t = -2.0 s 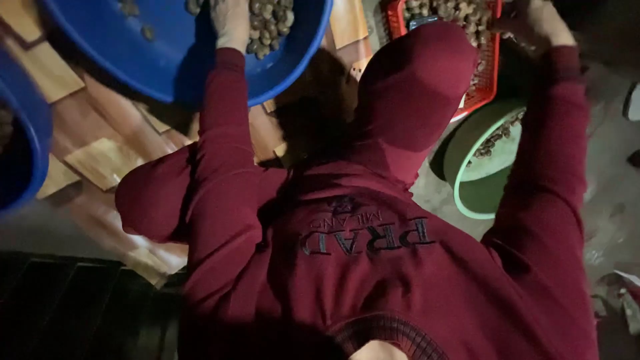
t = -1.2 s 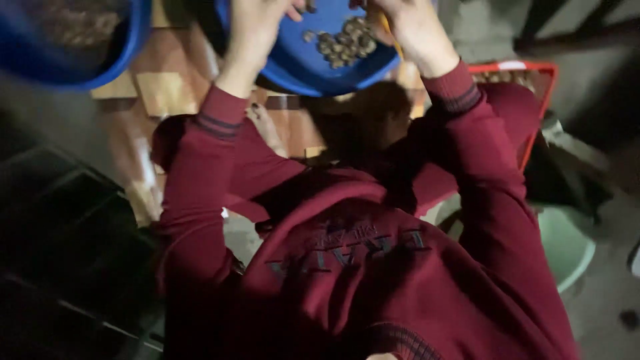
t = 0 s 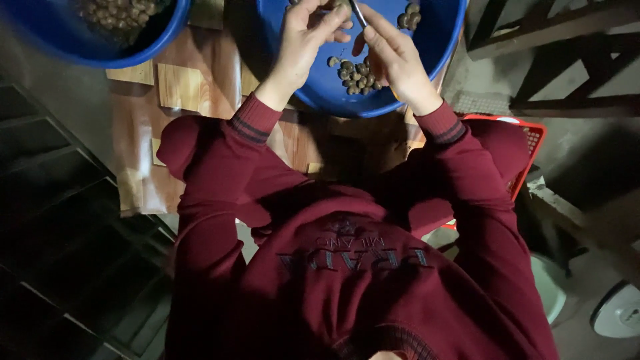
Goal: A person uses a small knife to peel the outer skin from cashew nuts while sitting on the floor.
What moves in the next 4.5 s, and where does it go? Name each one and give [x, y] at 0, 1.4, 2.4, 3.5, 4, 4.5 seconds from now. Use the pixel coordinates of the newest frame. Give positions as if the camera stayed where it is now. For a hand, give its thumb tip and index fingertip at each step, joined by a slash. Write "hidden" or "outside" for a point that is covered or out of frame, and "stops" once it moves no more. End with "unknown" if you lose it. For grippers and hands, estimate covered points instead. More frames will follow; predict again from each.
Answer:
small knife with orange handle: [368, 34] [402, 51] [406, 45] stops
brown cashew nut: [341, 6] [351, 11] [354, 11] [355, 14] [353, 9] [353, 9]
left hand: [343, 16]/[349, 2] [347, 24]/outside stops
right hand: [370, 33]/[359, 3] [385, 38]/[377, 10] [386, 37]/[381, 3] stops

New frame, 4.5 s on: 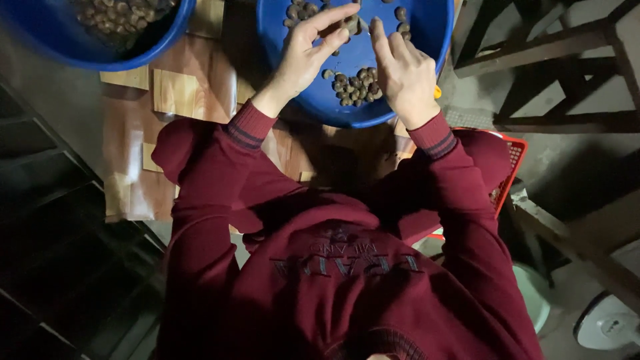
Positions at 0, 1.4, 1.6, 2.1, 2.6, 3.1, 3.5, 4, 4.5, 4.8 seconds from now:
left hand: [346, 36]/[356, 8] [347, 36]/[348, 2] [348, 39]/[349, 6] [346, 38]/[350, 7] [348, 43]/[352, 11] [348, 43]/[353, 11] [348, 46]/[355, 16] [341, 40]/[339, 0] [341, 39]/[342, 3] [340, 35]/[358, 4]

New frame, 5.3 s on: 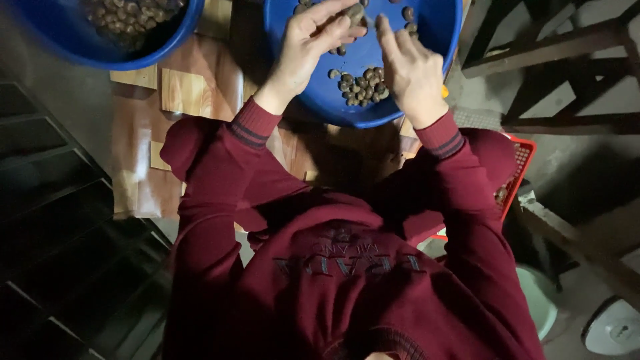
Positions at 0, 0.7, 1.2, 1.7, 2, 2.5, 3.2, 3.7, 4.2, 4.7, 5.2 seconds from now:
right hand: [389, 48]/[380, 13] [386, 51]/[378, 15] [382, 45]/[376, 15] [377, 52]/[370, 21] [382, 48]/[374, 18] [376, 54]/[370, 25] [384, 45]/[377, 15] [379, 49]/[371, 23] [380, 50]/[372, 24] [379, 50]/[371, 24] [381, 44]/[375, 22]

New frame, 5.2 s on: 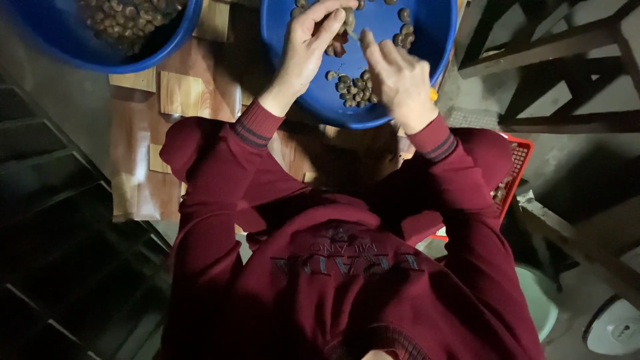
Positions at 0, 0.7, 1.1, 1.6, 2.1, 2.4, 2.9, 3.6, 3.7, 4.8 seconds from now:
small knife with orange handle: [390, 63] [400, 54] [408, 51] [387, 55] [378, 69] [377, 66] [388, 67] [384, 69] [378, 68] hidden
left hand: [342, 16]/[356, 4] [346, 24]/[359, 3] [343, 21]/[357, 0] [339, 22]/[350, 9] [332, 19]/[345, 12] stops
right hand: [379, 45]/[372, 23] [380, 40]/[378, 15] [386, 38]/[386, 20] [374, 41]/[366, 8] [375, 29]/[360, 1] [380, 27]/outside [384, 29]/[370, 4] [378, 31]/[363, 7] [373, 35]/[361, 7] unknown

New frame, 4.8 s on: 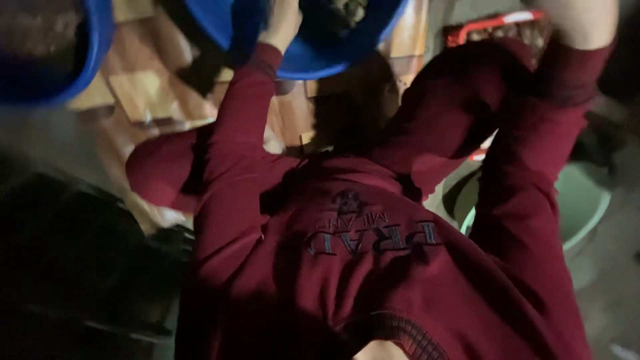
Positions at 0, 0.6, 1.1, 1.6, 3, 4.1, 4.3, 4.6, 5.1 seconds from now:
small knife with orange handle: hidden hidden [364, 19] [305, 13] [309, 9] [313, 15] [311, 18] [305, 23] [305, 22]

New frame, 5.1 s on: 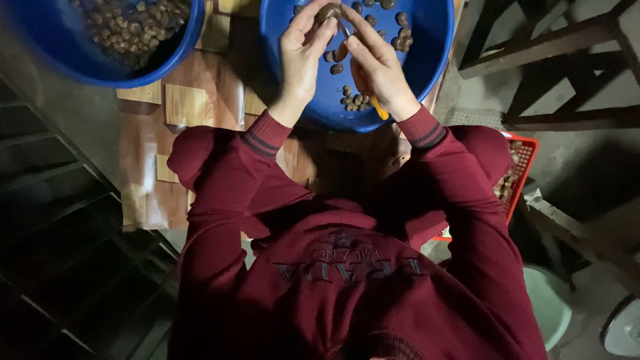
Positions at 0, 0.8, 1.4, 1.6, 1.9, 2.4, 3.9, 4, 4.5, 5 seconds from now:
left hand: [332, 27]/outside [325, 28]/[324, 1] [326, 29]/[323, 2] [333, 28]/outside [337, 28]/outside [337, 31]/outside [328, 26]/outside [327, 28]/outside [326, 21]/outside [333, 28]/outside

